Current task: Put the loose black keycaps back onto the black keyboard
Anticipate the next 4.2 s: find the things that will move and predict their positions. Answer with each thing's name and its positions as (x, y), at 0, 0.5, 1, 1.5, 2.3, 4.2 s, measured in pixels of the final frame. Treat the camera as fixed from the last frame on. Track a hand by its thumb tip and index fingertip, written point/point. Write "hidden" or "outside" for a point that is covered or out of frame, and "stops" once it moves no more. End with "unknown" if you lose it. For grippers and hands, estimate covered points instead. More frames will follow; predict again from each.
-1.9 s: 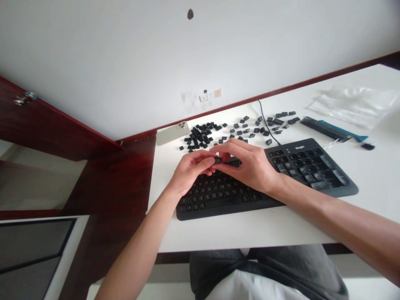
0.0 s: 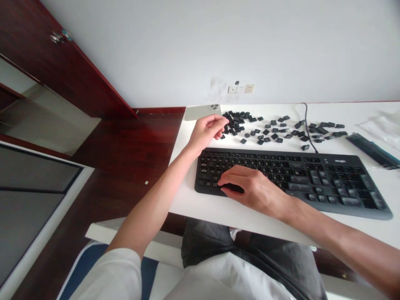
left hand: (232, 118)/(228, 125) (231, 118)/(228, 124) (234, 120)/(230, 126) (235, 121)/(231, 127) (232, 119)/(228, 125) (227, 207)/(228, 187)
right hand: (225, 187)/(218, 188) (227, 186)/(221, 193) (227, 189)/(225, 198) (228, 189)/(229, 198) (231, 186)/(220, 188) unknown

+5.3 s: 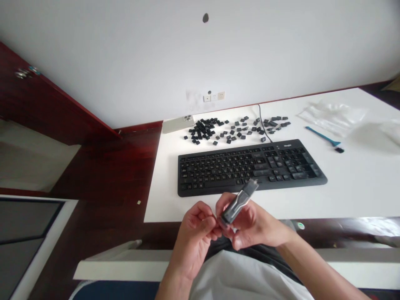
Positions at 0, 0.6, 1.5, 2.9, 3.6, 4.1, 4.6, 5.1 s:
black keycap: hidden (193, 188) (193, 188) (189, 193) (190, 190) (184, 190) (183, 196) hidden
dark gray keycap puller tool: (239, 203) (231, 178) (216, 168) (213, 166) (221, 176) (215, 175) (220, 170) (207, 168)
left hand: (216, 218)/(212, 217) (198, 193)/(197, 184) (202, 192)/(200, 183) (202, 190)/(199, 185) (202, 189)/(199, 184) (202, 186)/(202, 184) (197, 192)/(196, 183) (202, 196)/(204, 189)
right hand: (240, 256)/(221, 218) (209, 181)/(208, 180) (208, 180)/(204, 179) (207, 180)/(206, 180) (205, 187)/(205, 184) (205, 190)/(202, 181) (207, 179)/(208, 180) (198, 181)/(206, 182)

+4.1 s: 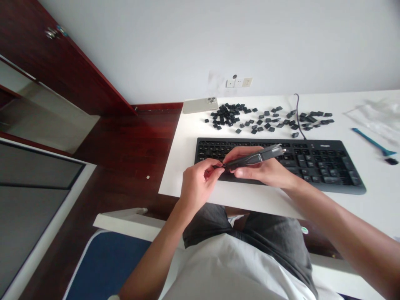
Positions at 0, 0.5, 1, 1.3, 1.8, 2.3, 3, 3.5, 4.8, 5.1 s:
black keycap: (216, 167) (211, 173) hidden hidden hidden (212, 171) (212, 172) (211, 171) (250, 149) (301, 124)
dark gray keycap puller tool: (254, 157) (259, 153) (245, 149) (248, 160) (252, 164) (245, 154) (226, 150) (245, 158) hidden (367, 124)
left hand: (222, 169)/(222, 168) (215, 175)/(215, 167) (218, 179)/(220, 174) (218, 179)/(221, 174) (217, 179)/(220, 173) (216, 175)/(213, 167) (218, 173)/(215, 168) (218, 173)/(216, 168) (238, 157)/(236, 151) (287, 134)/(284, 132)
right hand: (230, 172)/(225, 164) (231, 163)/(230, 165) (221, 163)/(227, 167) (222, 163)/(225, 168) (224, 167)/(228, 172) (222, 164)/(230, 173) (215, 168)/(225, 170) (222, 170)/(234, 176) unknown

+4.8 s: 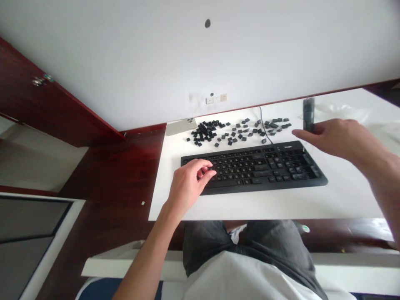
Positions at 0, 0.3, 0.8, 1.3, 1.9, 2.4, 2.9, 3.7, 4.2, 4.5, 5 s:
black keycap: (209, 169) (247, 139) hidden hidden hidden hidden hidden hidden hidden hidden hidden
left hand: (215, 172)/(213, 167) (254, 143)/(252, 142) (254, 137)/(253, 133) (190, 134)/(187, 134) (191, 139)/(190, 137) (188, 136)/(189, 137) (188, 136)/(190, 139) (190, 136)/(193, 137) (186, 136)/(188, 138) (196, 142)/(197, 141) (195, 146)/(195, 145)

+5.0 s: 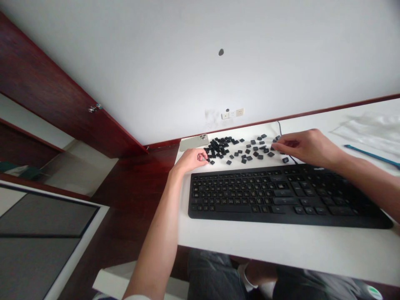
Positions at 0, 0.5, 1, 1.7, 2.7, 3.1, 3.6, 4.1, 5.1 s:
black keycap: hidden (206, 151) (194, 152) (197, 151) stops
left hand: (207, 163)/(207, 161) (205, 155)/(204, 154) (194, 157)/(195, 153) (197, 155)/(198, 152) (199, 153)/(197, 151) (197, 155)/(199, 153) (199, 155)/(199, 155) (197, 155)/(198, 149) (200, 157)/(199, 151)

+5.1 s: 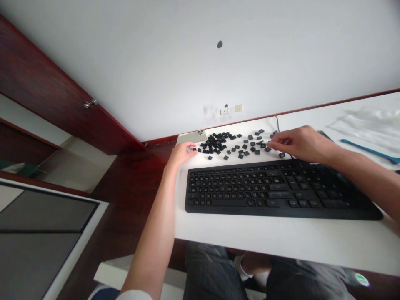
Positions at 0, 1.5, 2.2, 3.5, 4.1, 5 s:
left hand: (197, 153)/(196, 147) (194, 152)/(196, 143) (210, 161)/(210, 159) (210, 155)/(214, 157) (199, 148)/(201, 147) (202, 155)/(203, 158)

